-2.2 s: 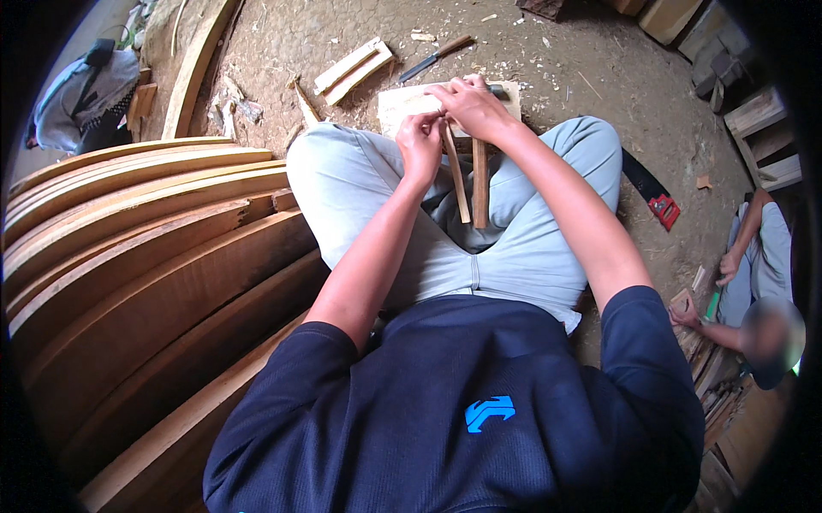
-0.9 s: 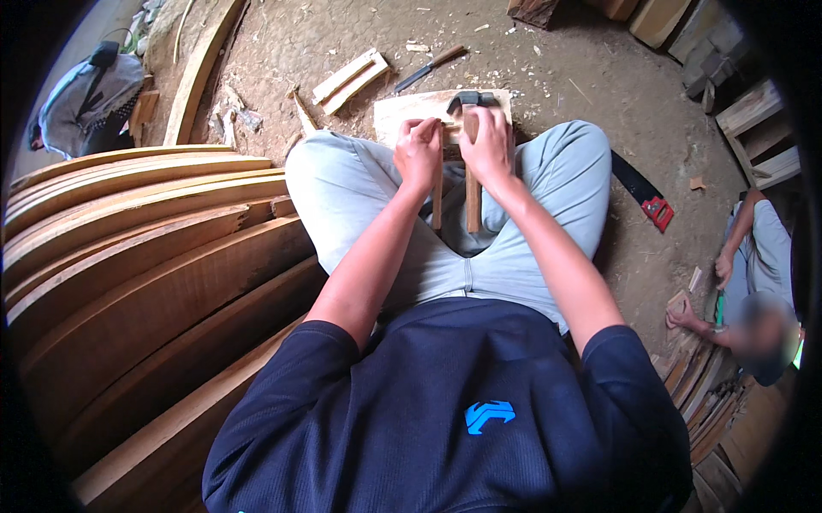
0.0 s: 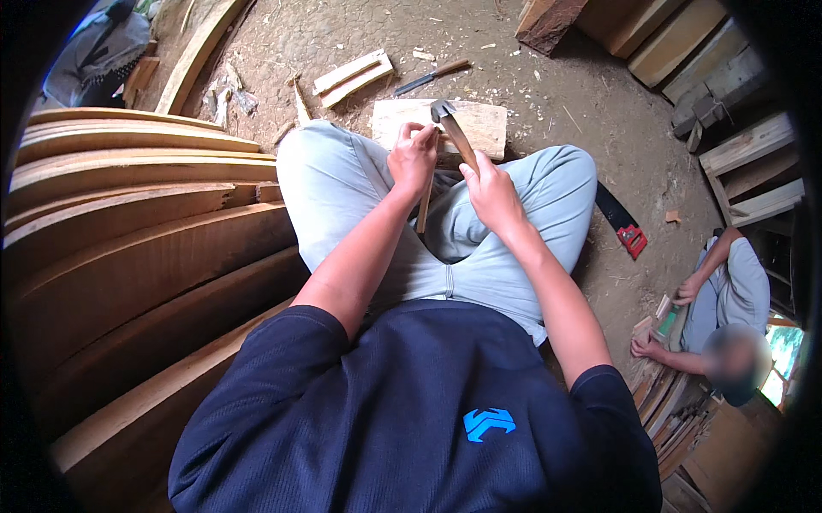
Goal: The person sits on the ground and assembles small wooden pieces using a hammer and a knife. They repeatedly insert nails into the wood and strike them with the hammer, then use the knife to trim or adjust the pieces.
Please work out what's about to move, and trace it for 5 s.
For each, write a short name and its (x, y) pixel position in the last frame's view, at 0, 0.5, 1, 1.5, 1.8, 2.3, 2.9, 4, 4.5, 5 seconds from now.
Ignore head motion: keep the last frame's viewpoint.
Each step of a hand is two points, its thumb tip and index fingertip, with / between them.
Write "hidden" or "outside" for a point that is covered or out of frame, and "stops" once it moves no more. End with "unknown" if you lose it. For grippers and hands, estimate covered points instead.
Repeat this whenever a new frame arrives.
claw hammer with wooden handle: (464, 147) (462, 143) (458, 151) (463, 120) (457, 122) (461, 113) (478, 111) (495, 135) (483, 133) (489, 120)
thin wooden stick: (428, 182) (428, 183) (428, 184) (426, 181) (424, 185) (428, 185) (441, 174) (452, 172) stops
left hand: (436, 133)/(436, 131) (436, 133)/(435, 131) (435, 134)/(435, 131) (438, 136)/(434, 131) (437, 153)/(417, 140) (436, 147)/(443, 158) (446, 157)/(454, 172) stops
right hand: (465, 165)/(474, 154) (462, 168)/(472, 151) (461, 170)/(470, 159) (446, 131)/(461, 122) (440, 134)/(455, 125) (442, 128)/(457, 120) (461, 118)/(476, 115) (491, 152)/(501, 158) (482, 151)/(492, 155) (487, 142)/(497, 145)

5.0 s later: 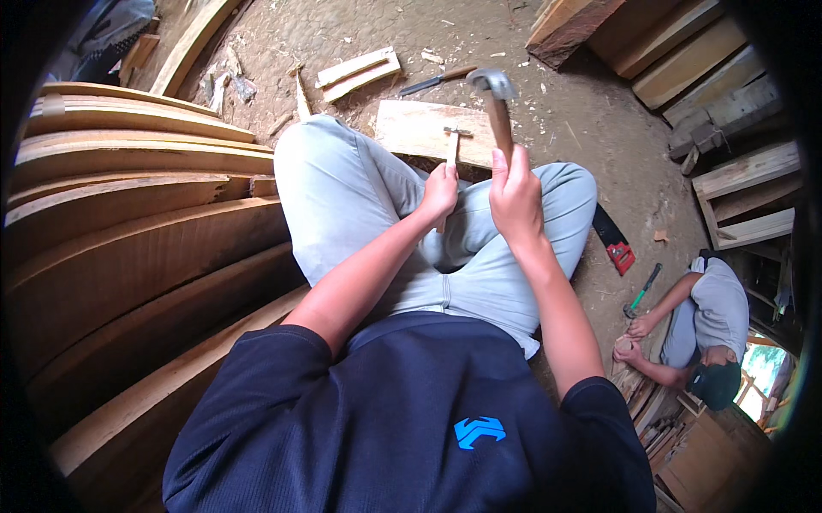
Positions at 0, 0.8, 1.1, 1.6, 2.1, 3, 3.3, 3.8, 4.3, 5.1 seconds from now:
claw hammer with wooden handle: (502, 133) (485, 134) (471, 141) (455, 165) stops
thin wooden stick: (448, 180) (426, 162) (434, 164) (466, 177) (442, 163) (442, 165) (442, 169) (425, 179) (415, 178) (398, 190)
left hand: (450, 164)/(454, 182) (424, 145)/(420, 173) (430, 143)/(426, 177) (461, 157)/(451, 187) (453, 154)/(444, 179) (462, 152)/(448, 173) (460, 154)/(449, 178) (441, 176)/(428, 195) (423, 181)/(414, 192) (420, 191)/(400, 195)
right hand: (497, 154)/(505, 158) (486, 153)/(498, 145) (474, 162)/(486, 149) (501, 130)/(501, 118) (520, 136)/(509, 119) (503, 129)/(492, 136) (495, 130)/(482, 135) (459, 154)/(462, 130) (461, 158)/(448, 148) (449, 168)/(449, 172)

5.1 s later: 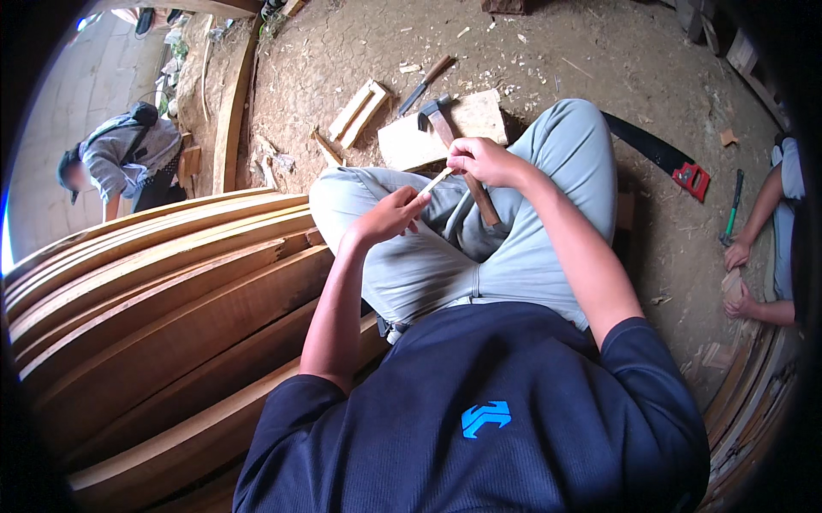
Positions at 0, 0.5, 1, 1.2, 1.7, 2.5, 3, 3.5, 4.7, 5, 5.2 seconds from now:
claw hammer with wooden handle: (459, 158) (459, 158) (459, 158) (459, 158) (459, 158) (459, 158) (459, 158) (469, 151) (503, 79) stops
thin wooden stick: (414, 201) (417, 225) (420, 225) (423, 220) (419, 214) (422, 208) (426, 215) (428, 210) (437, 215) (439, 216) (446, 217)
knife with wooden handle: (425, 83) (425, 83) (425, 83) (425, 83) (425, 83) (430, 84) (442, 96) (426, 96) (455, 98) (452, 76) (448, 99)
left hand: (429, 195)/(423, 204) (448, 177)/(448, 179) (446, 179)/(434, 173) (446, 176)/(430, 165) (411, 161)/(421, 167) (412, 158)/(417, 163) (422, 164)/(423, 166) (417, 161)/(417, 162) (433, 166)/(432, 171) (434, 162)/(438, 171) (437, 162)/(443, 173)
right hand: (449, 164)/(455, 166) (450, 161)/(452, 163) (449, 169)/(451, 164) (449, 165)/(450, 159) (445, 142)/(441, 134) (446, 77)/(436, 77) (447, 82)/(445, 80) (466, 169)/(485, 152) (467, 95)/(462, 88) (463, 79)/(466, 69) (464, 103)/(477, 103)

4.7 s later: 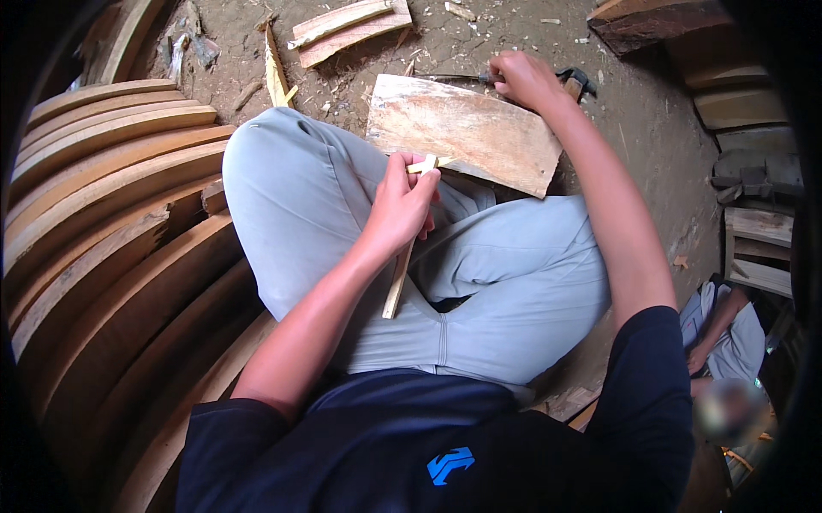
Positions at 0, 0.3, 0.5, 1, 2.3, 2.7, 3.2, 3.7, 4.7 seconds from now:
thin wooden stick: (410, 237) (412, 242) (420, 245) (443, 234) (450, 238) (451, 243) (442, 246) (428, 238) (428, 240)
knife with wooden handle: (488, 80) (520, 66) (539, 126) (476, 197) (468, 174) (481, 156) (492, 164) (490, 165) (485, 169)
left hand: (436, 171)/(423, 168) (441, 168)/(434, 175) (443, 168)/(438, 180) (435, 160)/(440, 172) (435, 169)/(443, 171) (446, 173)/(445, 176) (465, 162)/(467, 175) (458, 164)/(464, 188) (454, 170)/(449, 184)
right hand: (501, 84)/(502, 73) (528, 77)/(535, 67) (543, 136)/(547, 137) (489, 205)/(491, 214) (496, 205)/(463, 166) (512, 186)/(480, 149) (537, 191)/(493, 156) stops

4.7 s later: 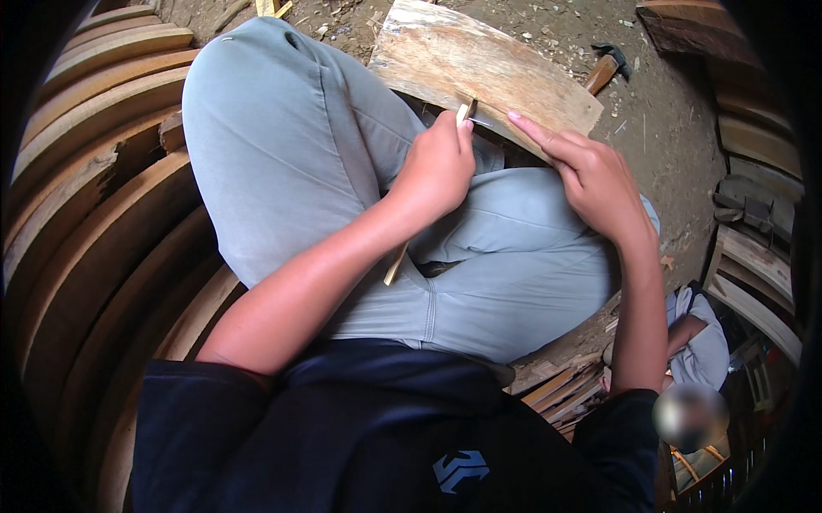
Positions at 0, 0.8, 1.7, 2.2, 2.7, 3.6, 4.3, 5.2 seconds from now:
knife with wooden handle: (516, 127) (510, 123) (507, 132) (494, 127) (502, 128) (498, 127) (508, 122) (551, 143)
right hand: (567, 160)/(518, 117) (551, 160)/(505, 117) (551, 169)/(502, 128) (538, 166)/(493, 124) (543, 165)/(498, 124) (536, 166)/(496, 121) (536, 154)/(502, 112) (557, 154)/(552, 105)

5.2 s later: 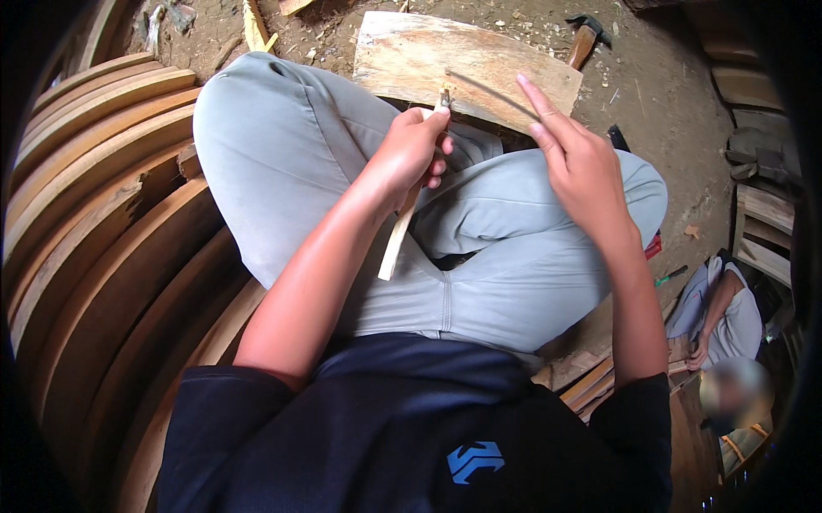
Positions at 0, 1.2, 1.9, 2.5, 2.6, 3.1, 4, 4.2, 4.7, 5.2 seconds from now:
thin wooden stick: (414, 187) (415, 195) (426, 159) (429, 169) (427, 168) (429, 169) (434, 183) (434, 189) (429, 189) (427, 194)
knife with wooden handle: (532, 117) (490, 119) (561, 105) (528, 115) (518, 120) (514, 114) (525, 114) (507, 131) (512, 122) (507, 123)
left hand: (448, 109)/(455, 129) (457, 121)/(450, 145) (453, 93)/(442, 119) (454, 99)/(445, 123) (449, 99)/(442, 120) (448, 98)/(447, 129) (465, 117)/(456, 137) (467, 119)/(458, 145) (446, 112)/(449, 136) (444, 108)/(448, 135)
right hand: (541, 127)/(523, 79) (519, 144)/(470, 113) (550, 115)/(569, 94) (528, 119)/(543, 118) (523, 122)/(531, 133) (517, 115)/(519, 144) (519, 127)/(529, 144) (509, 135)/(520, 153) (521, 122)/(531, 136) (511, 127)/(531, 132)

